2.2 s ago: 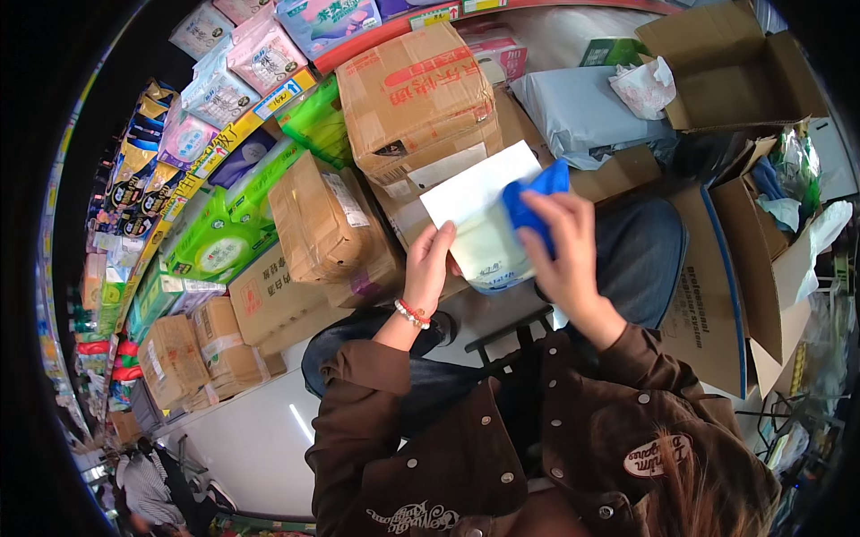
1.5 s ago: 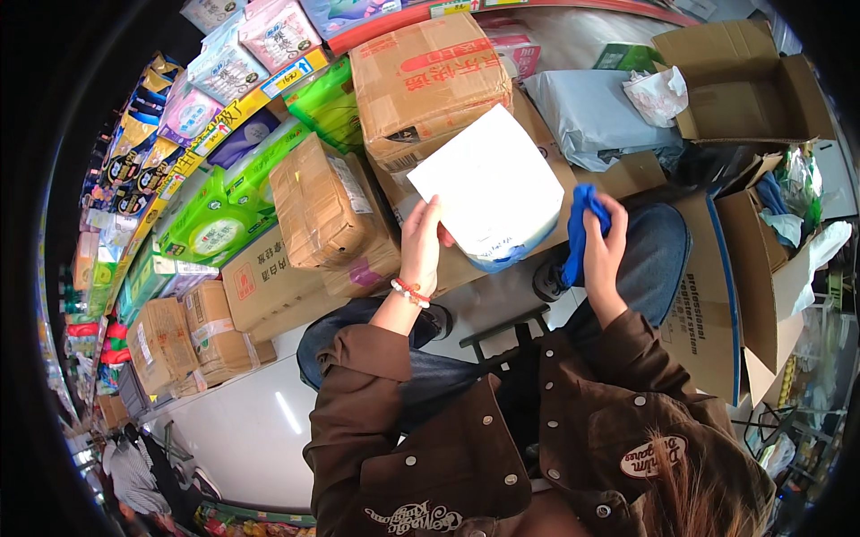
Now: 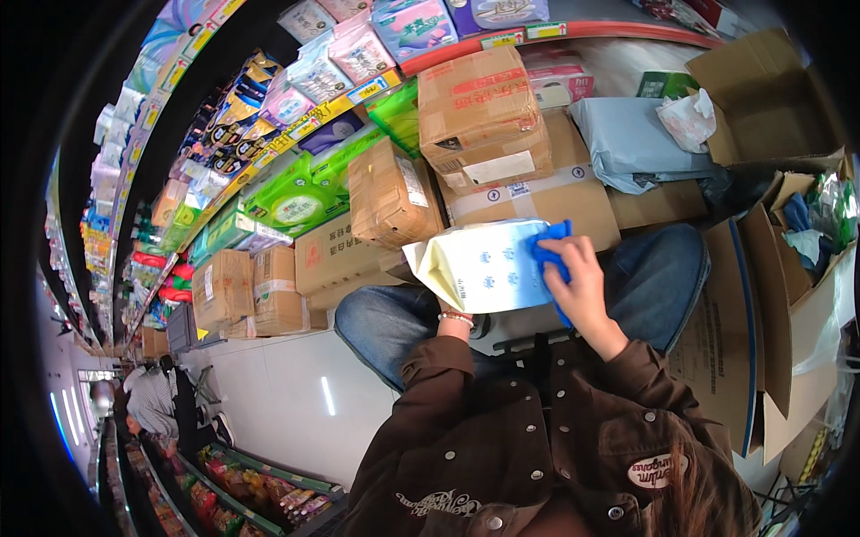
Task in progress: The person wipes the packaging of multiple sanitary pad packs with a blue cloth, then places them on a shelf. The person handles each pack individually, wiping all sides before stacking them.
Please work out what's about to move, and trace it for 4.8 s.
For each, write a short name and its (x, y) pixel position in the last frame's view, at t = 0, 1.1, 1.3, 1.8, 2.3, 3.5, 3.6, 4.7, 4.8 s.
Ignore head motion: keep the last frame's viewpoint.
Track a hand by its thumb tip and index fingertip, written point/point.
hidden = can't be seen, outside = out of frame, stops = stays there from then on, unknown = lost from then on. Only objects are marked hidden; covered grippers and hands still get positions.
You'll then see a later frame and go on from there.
blue cloth: (552, 255) (576, 300) (583, 290) (532, 295) (652, 184) outside outside outside outside
cream and light blue pad pack: (484, 266) (476, 261) (485, 241) (484, 232) (597, 152) outside outside outside outside
left hand: (445, 254)/(459, 244) (387, 230)/(410, 224) (411, 227)/(430, 225) (439, 238)/(452, 230) (505, 206)/(528, 202) (521, 233)/(526, 236) (521, 233)/(527, 237) (520, 226)/(526, 231) (521, 226)/(526, 231)
right hand: (553, 265)/(548, 246) (568, 263)/(568, 267) (579, 254)/(581, 264) (517, 259)/(522, 253) (654, 126)/(642, 123) outside outside outside outside

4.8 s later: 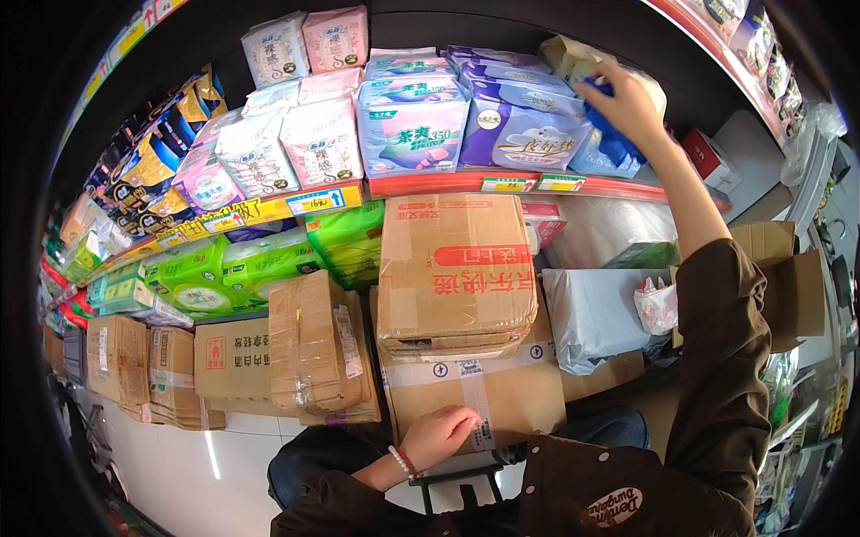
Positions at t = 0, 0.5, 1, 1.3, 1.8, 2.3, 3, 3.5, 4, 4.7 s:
blue cloth: (609, 128) (560, 148) (620, 278) (521, 466) (448, 449) (521, 422) (515, 402) (530, 407) (411, 490) (527, 442)
purple pad pack: (524, 132) (508, 128) (538, 256) (489, 455) (477, 440) (467, 438) (462, 433) (463, 430) (477, 423) (476, 409)
left hand: (473, 421)/(476, 422) (464, 422)/(467, 422) (454, 415)/(432, 376) (481, 479)/(464, 414) (447, 433)/(449, 422) (449, 435)/(444, 423) (443, 435)/(435, 420) (438, 429)/(436, 416) (427, 414)/(458, 418) (451, 448)/(426, 411)
right hand: (579, 91)/(589, 82) (528, 134)/(532, 113) (606, 284)/(606, 258) (523, 464)/(516, 449) (450, 458)/(447, 437) (515, 422)/(528, 400) (518, 418)/(509, 402) (524, 414)/(532, 396) (431, 500)/(411, 490) (531, 450)/(536, 432)

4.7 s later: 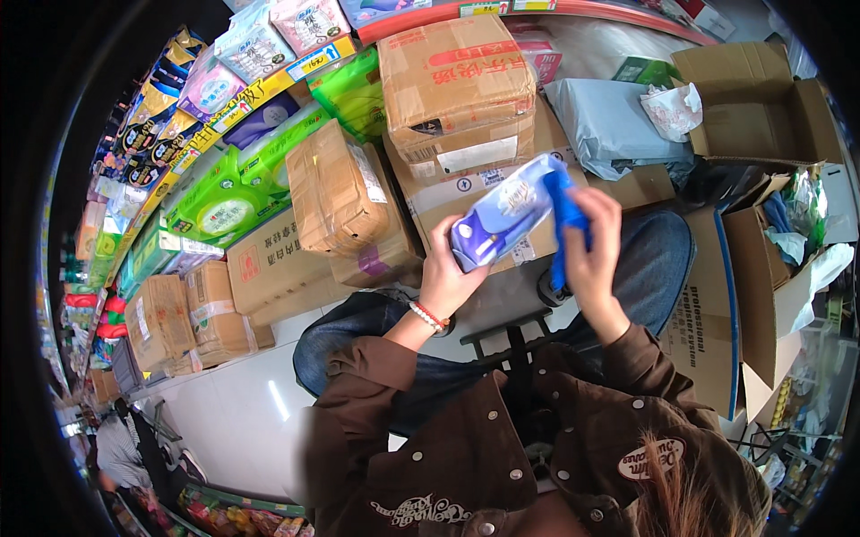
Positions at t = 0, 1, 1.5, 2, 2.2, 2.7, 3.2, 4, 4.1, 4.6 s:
blue cloth: (563, 217) (575, 230) (573, 283) (520, 288) (497, 290) (481, 209) (468, 245) (535, 303) (533, 299) (550, 292)
purple pad pack: (508, 212) (513, 222) (491, 232) (504, 248) (491, 245) (487, 240) (491, 233) (482, 228) (480, 230) (507, 216)
left hand: (490, 257)/(456, 217) (484, 264)/(463, 217) (450, 237)/(424, 209) (485, 252)/(471, 238) (466, 244)/(458, 235) (462, 237)/(456, 233) (458, 237)/(455, 237) (444, 220)/(451, 227) (445, 222)/(448, 224) (488, 246)/(462, 213)
right hand: (570, 231)/(568, 199) (565, 215)/(554, 176) (560, 267)/(558, 254) (491, 331)/(486, 324) (500, 307)/(488, 292) (498, 229)/(479, 208) (485, 274)/(465, 254) (535, 301)/(538, 264) (531, 305)/(531, 262) (548, 267)/(544, 215)

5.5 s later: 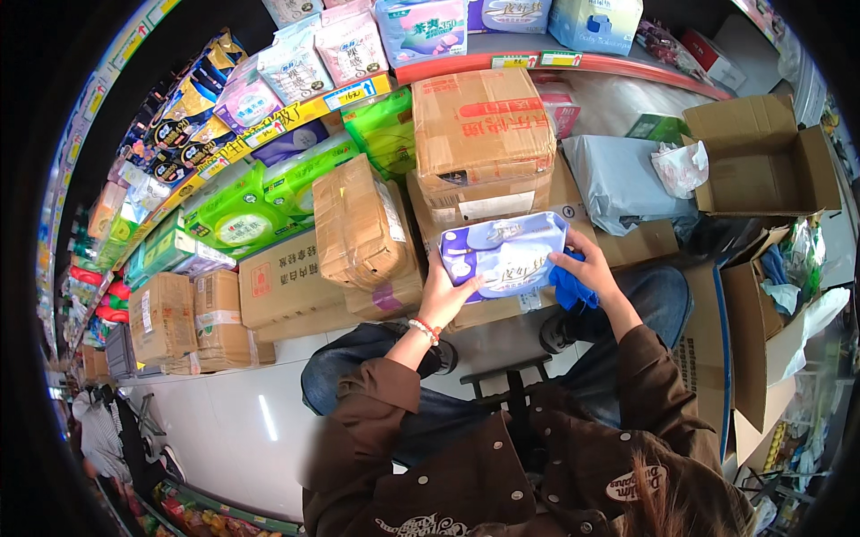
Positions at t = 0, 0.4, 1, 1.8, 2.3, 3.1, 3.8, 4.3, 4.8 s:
blue cloth: (570, 283) (577, 280) (590, 211) hidden hidden (551, 228) (561, 248) (536, 289) (521, 301)
purple pad pack: (511, 15) (511, 15) (511, 15) (498, 7) outside (526, 310) (526, 310) (525, 331) (541, 316)
left hand: (485, 275)/(455, 243) (461, 250)/(443, 246) (533, 305)/(545, 261) (541, 309)/(550, 264) (544, 304)/(551, 260) (508, 307)/(486, 285) (506, 306)/(485, 290) (502, 303)/(487, 289) (498, 307)/(484, 289)
right hand: (552, 256)/(554, 228) (558, 245)/(559, 231) (596, 170)/(593, 165) (519, 4)/outside outside (544, 265)/(547, 247) (566, 271)/(565, 248) (569, 298)/(574, 270) (557, 321)/(539, 306)

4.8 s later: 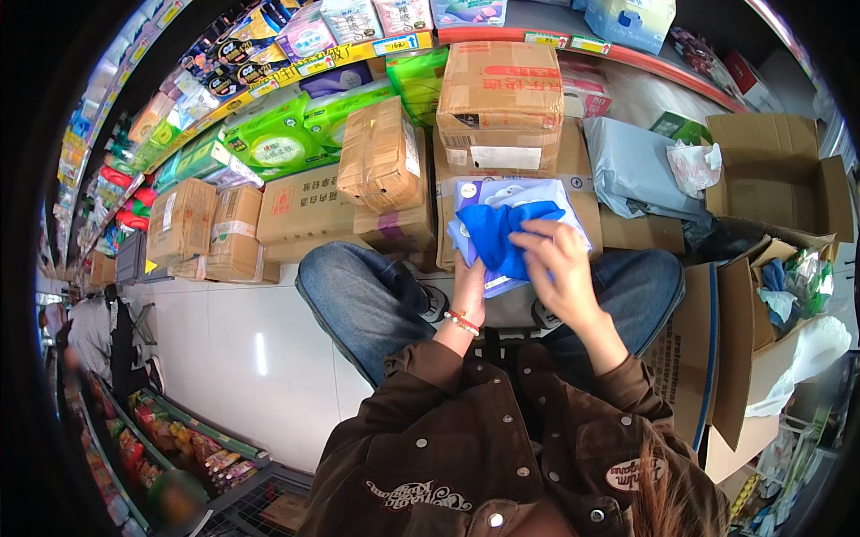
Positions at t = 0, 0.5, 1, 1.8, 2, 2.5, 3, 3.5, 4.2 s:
blue cloth: (504, 231) (517, 206) (542, 198) (575, 174) (577, 169) (554, 197) (521, 187) (535, 178) (529, 207)
purple pad pack: (517, 242) (498, 214) (527, 221) stops
left hand: (488, 248)/(480, 233) (486, 210)/(454, 194) (502, 211)/(495, 177) (494, 187)/(489, 181) (484, 182)/(478, 180) (456, 177)/(453, 167) (448, 183)/(446, 174) (415, 159)/(419, 149) (446, 191)/(456, 204)
right hand: (536, 260)/(519, 237) (558, 219)/(556, 202) (585, 172)/(592, 164) (620, 116)/(602, 125) (644, 138)/(616, 118) (605, 185)/(595, 176) (557, 208)/(570, 188) (620, 167)/(614, 161) (616, 178)/(605, 181)

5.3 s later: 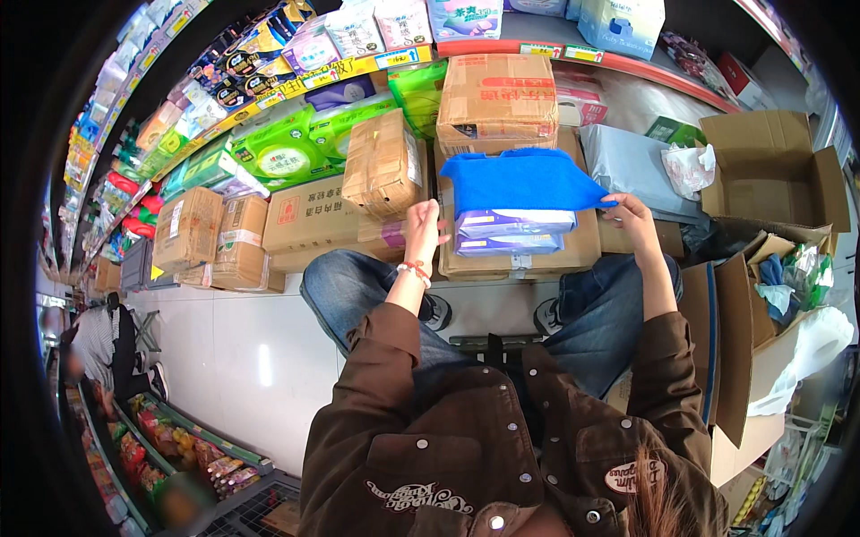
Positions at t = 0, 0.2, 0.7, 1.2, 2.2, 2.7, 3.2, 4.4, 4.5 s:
blue cloth: (521, 181) (521, 182) (525, 180) (514, 178) (524, 151) (539, 159) (532, 167) (520, 201) (517, 201)
left hand: (436, 202)/(434, 205) (442, 204)/(449, 214) (431, 199)/(422, 193) (490, 146)/(476, 119) (506, 112)/(517, 95) (466, 105)/(469, 89) (465, 125)/(469, 113) (467, 211)/(477, 203) (465, 219)/(476, 213)
right hand: (612, 207)/(603, 202) (608, 201)/(602, 199) (613, 190)/(621, 173) (537, 138)/(549, 112) (509, 180)/(539, 143) (593, 142)/(599, 131) (602, 161)/(600, 149) (573, 219)/(576, 207) (570, 229)/(572, 217)

